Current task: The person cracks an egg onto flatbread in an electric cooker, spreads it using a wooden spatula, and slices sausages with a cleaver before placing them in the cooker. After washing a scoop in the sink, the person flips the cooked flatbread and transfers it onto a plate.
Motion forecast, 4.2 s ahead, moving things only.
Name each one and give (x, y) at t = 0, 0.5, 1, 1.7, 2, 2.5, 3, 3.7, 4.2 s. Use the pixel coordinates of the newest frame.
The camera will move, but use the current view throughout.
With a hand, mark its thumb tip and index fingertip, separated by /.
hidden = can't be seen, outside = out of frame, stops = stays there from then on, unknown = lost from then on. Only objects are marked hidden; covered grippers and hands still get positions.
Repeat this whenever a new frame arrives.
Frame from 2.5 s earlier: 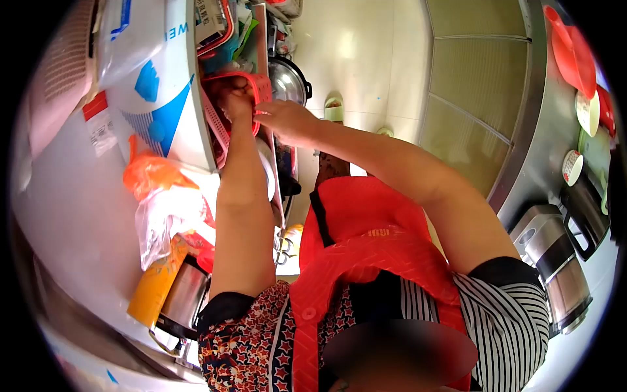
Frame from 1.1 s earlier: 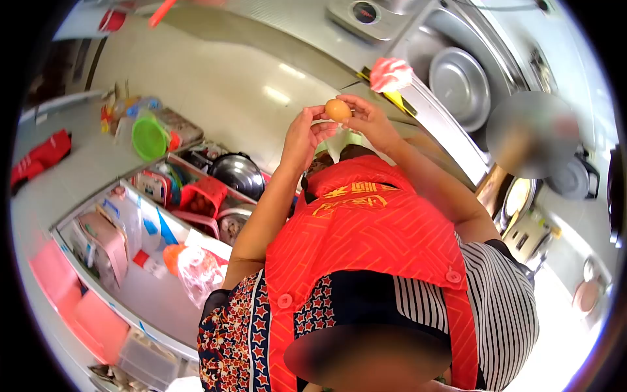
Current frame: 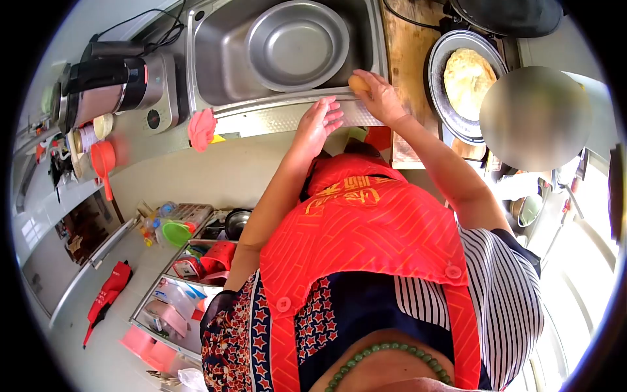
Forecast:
brown egg: (359, 84) (365, 80) (479, 80) (493, 75) (495, 75) (492, 77) (493, 80) (421, 71) (358, 71)
left hand: (321, 100)/(334, 99) (332, 87)/(334, 78) (472, 81)/(479, 69) (488, 80)/(492, 66) (489, 76)/(496, 66) (480, 73)/(493, 70) (478, 75)/(491, 75) (417, 77)/(419, 58) (352, 77)/(354, 59)
right hand: (358, 92)/(356, 73) (377, 76)/(363, 72) (490, 82)/(479, 74) (495, 84)/(499, 68) (497, 83)/(501, 68) (496, 85)/(500, 70) (497, 92)/(501, 77) (431, 79)/(425, 69) (359, 77)/(365, 65)

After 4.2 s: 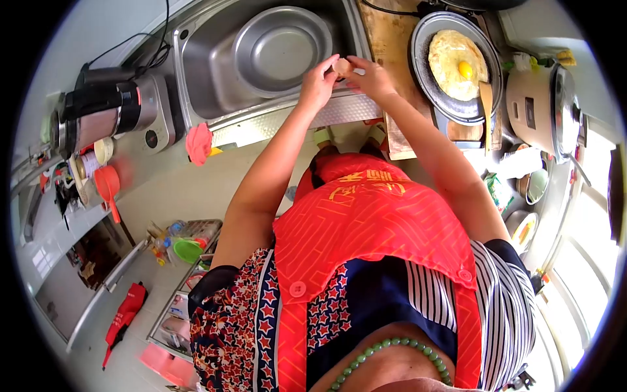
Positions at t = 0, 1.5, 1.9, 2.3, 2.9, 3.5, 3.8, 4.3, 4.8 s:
wooden spatula: (487, 112) (477, 91) (475, 84) (471, 82) (465, 82) (472, 70) (476, 78) (478, 86) (469, 88)
left hand: (337, 74)/(337, 56) (445, 112)/(454, 106) (441, 112)/(448, 104) stops
right hand: (344, 73)/(348, 60) (485, 116)/(486, 108) (481, 111)/(481, 104) (482, 109)/(480, 102) (478, 111)/(478, 103) (482, 95)/(483, 89) (488, 102)/(487, 95) (488, 112)/(488, 105) (481, 114)/(478, 107)

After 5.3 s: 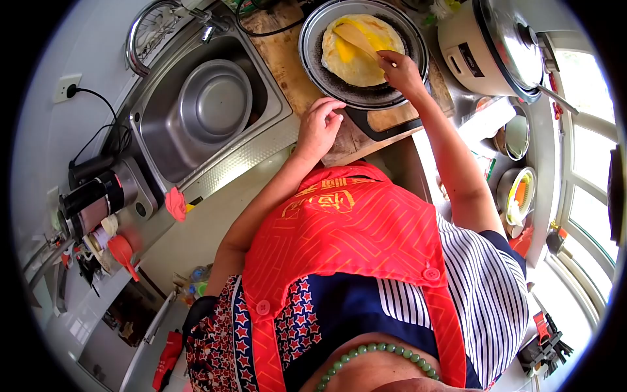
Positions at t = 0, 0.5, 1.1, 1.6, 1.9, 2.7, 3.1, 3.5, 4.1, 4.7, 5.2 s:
round flatbread: (362, 50) (362, 50) (364, 51) (363, 50) (365, 50) (368, 48) (369, 46) (377, 16) (370, 67) (374, 69) (375, 71)
wooden spatula: (361, 43) (391, 39) (412, 42) (414, 11) outside (385, 3) (402, 4) (425, 2) (407, 58) (407, 71) (406, 69)
left hand: (339, 116)/(343, 106) (340, 107)/(344, 96) (325, 26)/(326, 24) (327, 23)/(327, 21) (333, 22)/(333, 21) (334, 25)/(332, 16) (338, 14)/(334, 8) (347, 10)/(352, 3) (337, 61)/(345, 61) (365, 46)/(367, 42) (356, 45)/(363, 42)
right hand: (380, 61)/(379, 55) (415, 60)/(411, 51) (437, 66)/(433, 55) (422, 41)/(425, 31) (387, 24)/(390, 19) (389, 19)/(390, 15) (393, 11)/(403, 9) (414, 13)/(416, 9) (423, 91)/(423, 78) (430, 104)/(427, 89) (426, 102)/(425, 88)

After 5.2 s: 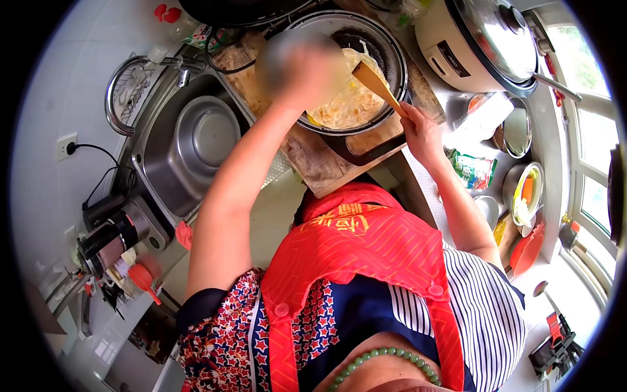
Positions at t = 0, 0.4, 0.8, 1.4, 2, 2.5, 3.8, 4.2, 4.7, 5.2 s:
wooden spatula: (378, 86) (376, 90) (381, 86) (380, 89) (370, 95) (355, 112) (356, 87) (368, 97) (363, 118) (404, 62)
left hand: (322, 70)/(329, 64) (320, 70)/(332, 62) (321, 52)/(322, 51) (326, 57)/(329, 54) (280, 58)/(277, 65) (224, 129)/(231, 130) (333, 140)/(336, 140) (335, 143)/(337, 143) unknown
right hand: (405, 119)/(402, 104) (403, 122)/(400, 108) (405, 119)/(404, 105) (404, 122)/(403, 107) (393, 127)/(390, 110) (376, 145)/(375, 130) (394, 121)/(377, 103) (403, 131)/(386, 112) (397, 151)/(383, 134) (434, 82)/(426, 71)

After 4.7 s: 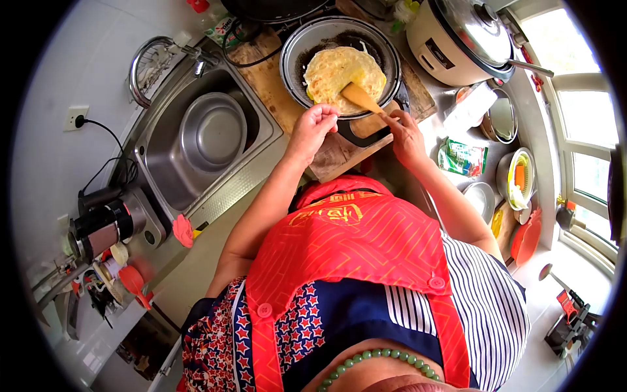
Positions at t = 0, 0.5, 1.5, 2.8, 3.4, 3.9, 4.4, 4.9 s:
wooden spatula: (365, 101) (399, 53) (384, 26) (363, 66) (371, 80) (389, 92) outside outside
black electric cooker lid: (274, 9) (274, 9) (274, 9) (274, 9) (274, 9) (274, 9) outside outside
right hand: (396, 130)/(383, 114) (424, 69)/(417, 61) (404, 12)/(403, 14) (391, 95)/(379, 81) (398, 116)/(388, 98) (413, 135)/(406, 117) (385, 33)/(374, 20) (429, 24)/(429, 2)

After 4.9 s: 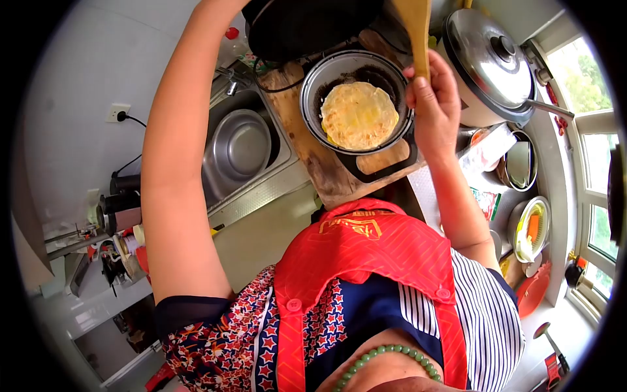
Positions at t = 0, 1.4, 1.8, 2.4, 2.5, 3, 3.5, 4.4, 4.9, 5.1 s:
wooden spatula: (417, 29) (396, 161) (449, 243) (483, 265) (487, 269) (489, 287) stops
black electric cooker lid: (312, 24) (372, 113) stops
left hand: outside (389, 195)/(391, 189) (412, 264)/(426, 254) (454, 279)/(465, 272) (458, 277)/(467, 270) (476, 304)/(477, 301) (473, 305)/(474, 299) (471, 312)/(472, 308) stops
right hand: (416, 78)/(422, 51) (396, 194)/(396, 183) (429, 254)/(433, 243) (464, 270)/(469, 264) (464, 275)/(470, 268) (458, 336)/(464, 337) (452, 337)/(455, 334) (448, 334)/(449, 332) stops

